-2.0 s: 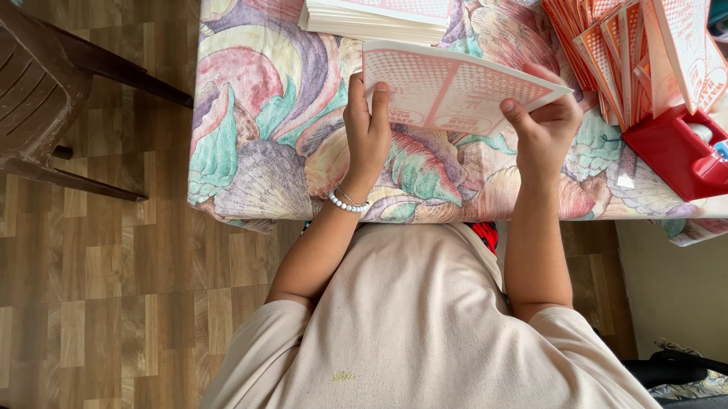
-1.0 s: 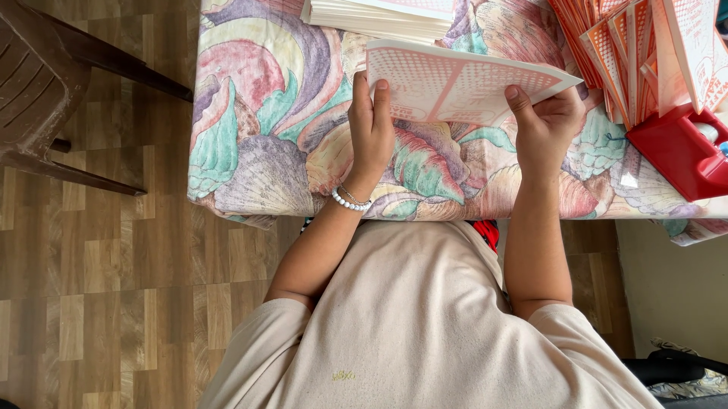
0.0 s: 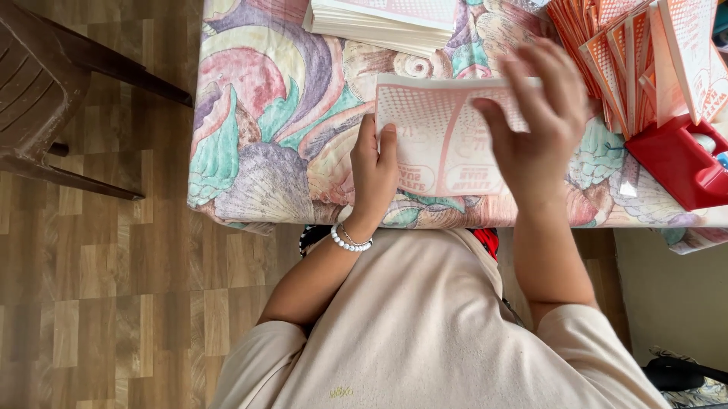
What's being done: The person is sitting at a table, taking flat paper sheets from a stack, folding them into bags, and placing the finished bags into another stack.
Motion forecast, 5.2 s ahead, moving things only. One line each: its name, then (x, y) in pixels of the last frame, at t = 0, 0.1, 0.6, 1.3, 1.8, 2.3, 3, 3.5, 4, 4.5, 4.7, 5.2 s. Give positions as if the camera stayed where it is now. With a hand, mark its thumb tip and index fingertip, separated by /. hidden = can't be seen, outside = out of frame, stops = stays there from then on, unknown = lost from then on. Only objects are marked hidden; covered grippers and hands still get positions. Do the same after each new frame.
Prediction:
white paper sheet with pink Waffle Haus print: (457, 136) (459, 140) (452, 144) stops
left hand: (389, 127)/(393, 133) (390, 131)/(394, 138) (384, 115)/(377, 88) (379, 99)/(386, 96) (382, 105)/(388, 105) (380, 105)/(369, 122) (382, 111)/(378, 119) (371, 114)/(396, 90) (390, 124)/(405, 99) (392, 124)/(406, 109) (398, 125)/(419, 95) (402, 122)/(427, 96)
right hand: (473, 95)/(509, 54) (446, 86)/(456, 60) (427, 90)/(428, 90) (408, 97)/(409, 95) (432, 100)/(421, 97) (422, 103)/(430, 109) (426, 108)/(409, 105) (426, 109)/(406, 104) (437, 105)/(441, 122) (443, 98)/(449, 105) (442, 103)/(450, 110) (462, 100)/(456, 94)

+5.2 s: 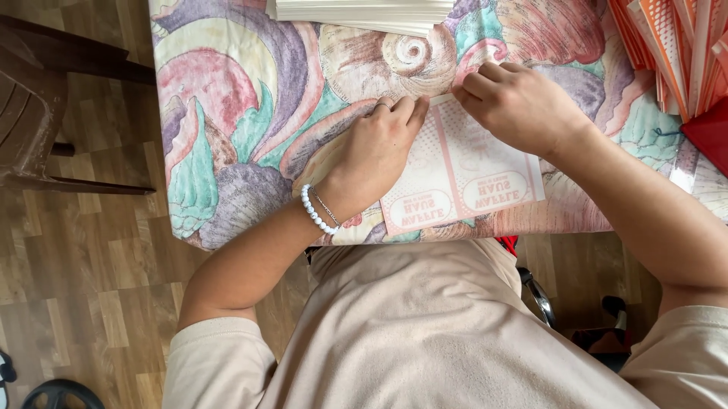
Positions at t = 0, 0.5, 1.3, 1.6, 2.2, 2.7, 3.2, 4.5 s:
left hand: (397, 132)/(424, 98) (403, 136)/(426, 97) (414, 127)/(418, 114) (425, 128)/(445, 90) (430, 129)/(455, 89) (433, 117)/(452, 92) (455, 114)/(468, 88) (470, 92)/(474, 83)
right hand: (469, 97)/(462, 91) (479, 98)/(482, 114) (450, 104)/(444, 99) (486, 88)/(489, 90) (483, 88)/(496, 97) (487, 94)/(474, 83) (522, 76)/(522, 85) (604, 137)/(632, 101)

